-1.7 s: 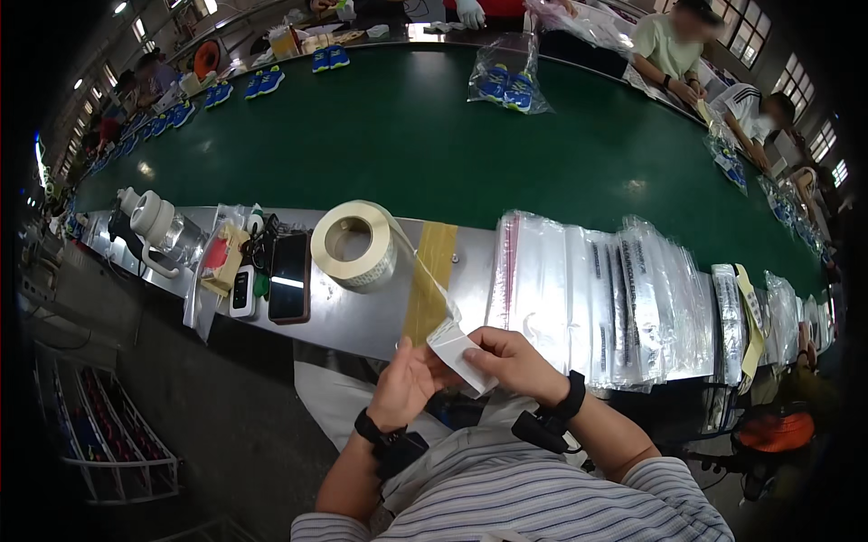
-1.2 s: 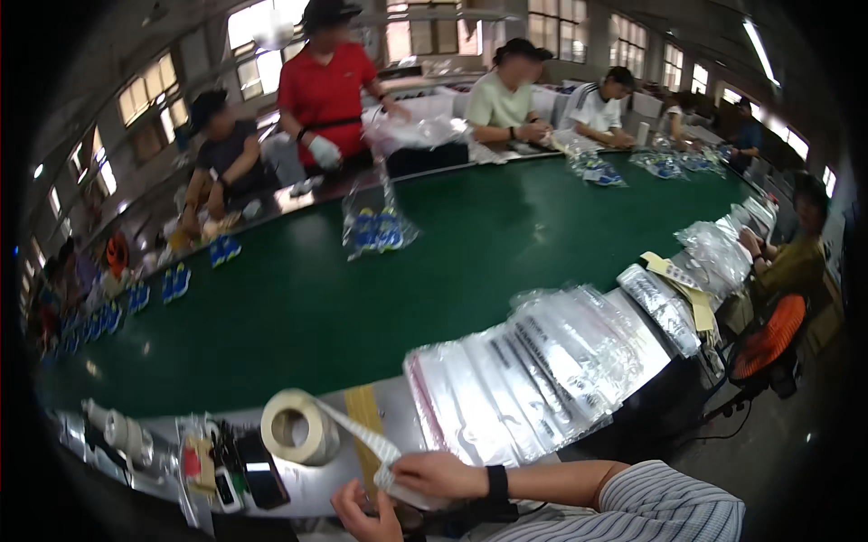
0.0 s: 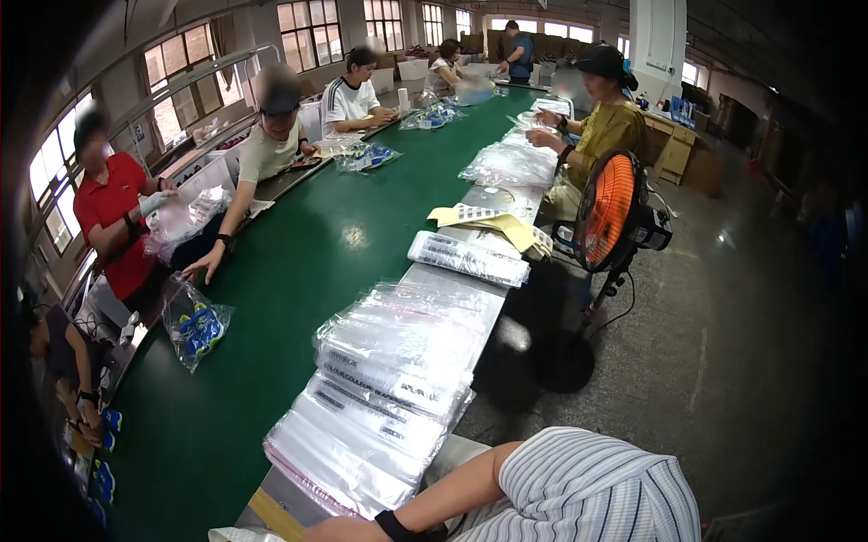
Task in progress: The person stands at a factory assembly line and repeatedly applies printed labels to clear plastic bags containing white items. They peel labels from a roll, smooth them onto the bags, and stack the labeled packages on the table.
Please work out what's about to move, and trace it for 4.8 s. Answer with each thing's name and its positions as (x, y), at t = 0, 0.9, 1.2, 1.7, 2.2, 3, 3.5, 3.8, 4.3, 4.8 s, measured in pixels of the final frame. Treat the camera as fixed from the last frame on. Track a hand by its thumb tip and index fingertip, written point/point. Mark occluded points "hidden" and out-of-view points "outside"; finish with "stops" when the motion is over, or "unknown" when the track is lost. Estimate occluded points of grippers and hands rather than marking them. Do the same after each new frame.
roll of printed labels with trailing strip: (237, 537) outside stops
clear plastic bag: (346, 447) hidden hidden hidden (344, 450) (383, 375) hidden hidden hidden hidden
left hand: outside (384, 474)/(363, 473) (353, 493)/(340, 495) (343, 497)/(344, 494) (351, 482)/(369, 477) outside outside outside outside/(340, 533) (401, 514)/(355, 502)
right hand: outside (354, 463)/(353, 451) (347, 508)/(337, 496) (364, 472)/(342, 455) (381, 444)/(371, 441) (392, 402)/(375, 391) outside outside (347, 495)/(345, 475) (362, 476)/(361, 464)

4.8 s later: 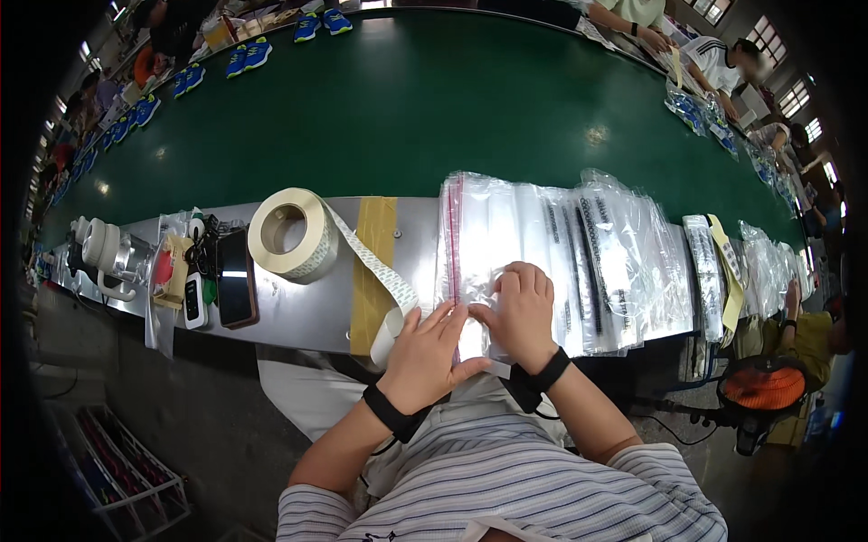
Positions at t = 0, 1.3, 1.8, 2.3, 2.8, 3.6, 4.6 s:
clear plastic bag: (502, 260) (502, 265) (630, 268) hidden hidden hidden hidden
left hand: (486, 363)/(462, 307) (476, 319)/(483, 308) (393, 322)/(359, 277) (352, 293)/(353, 278) (283, 521)/(308, 507) (375, 350)/(380, 341) (499, 244)/(516, 251)
right hand: (491, 296)/(507, 289) (515, 301)/(516, 286) (660, 301)/(678, 287) (415, 305)/(416, 309) (439, 381)/(437, 374) (404, 367)/(405, 358) (546, 261)/(538, 264)

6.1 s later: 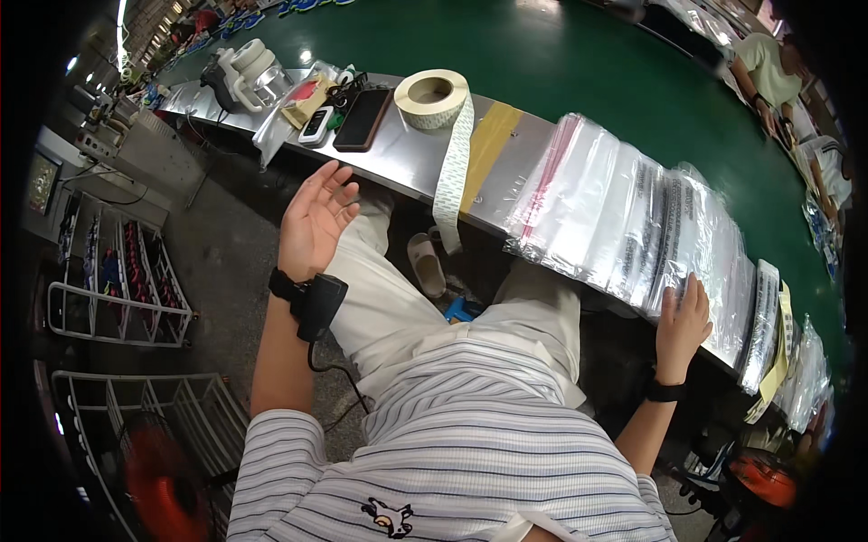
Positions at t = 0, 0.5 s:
left hand: (319, 177)/(341, 163) (443, 181)/(432, 157)
right hand: (669, 292)/(692, 276) (583, 257)/(590, 234)

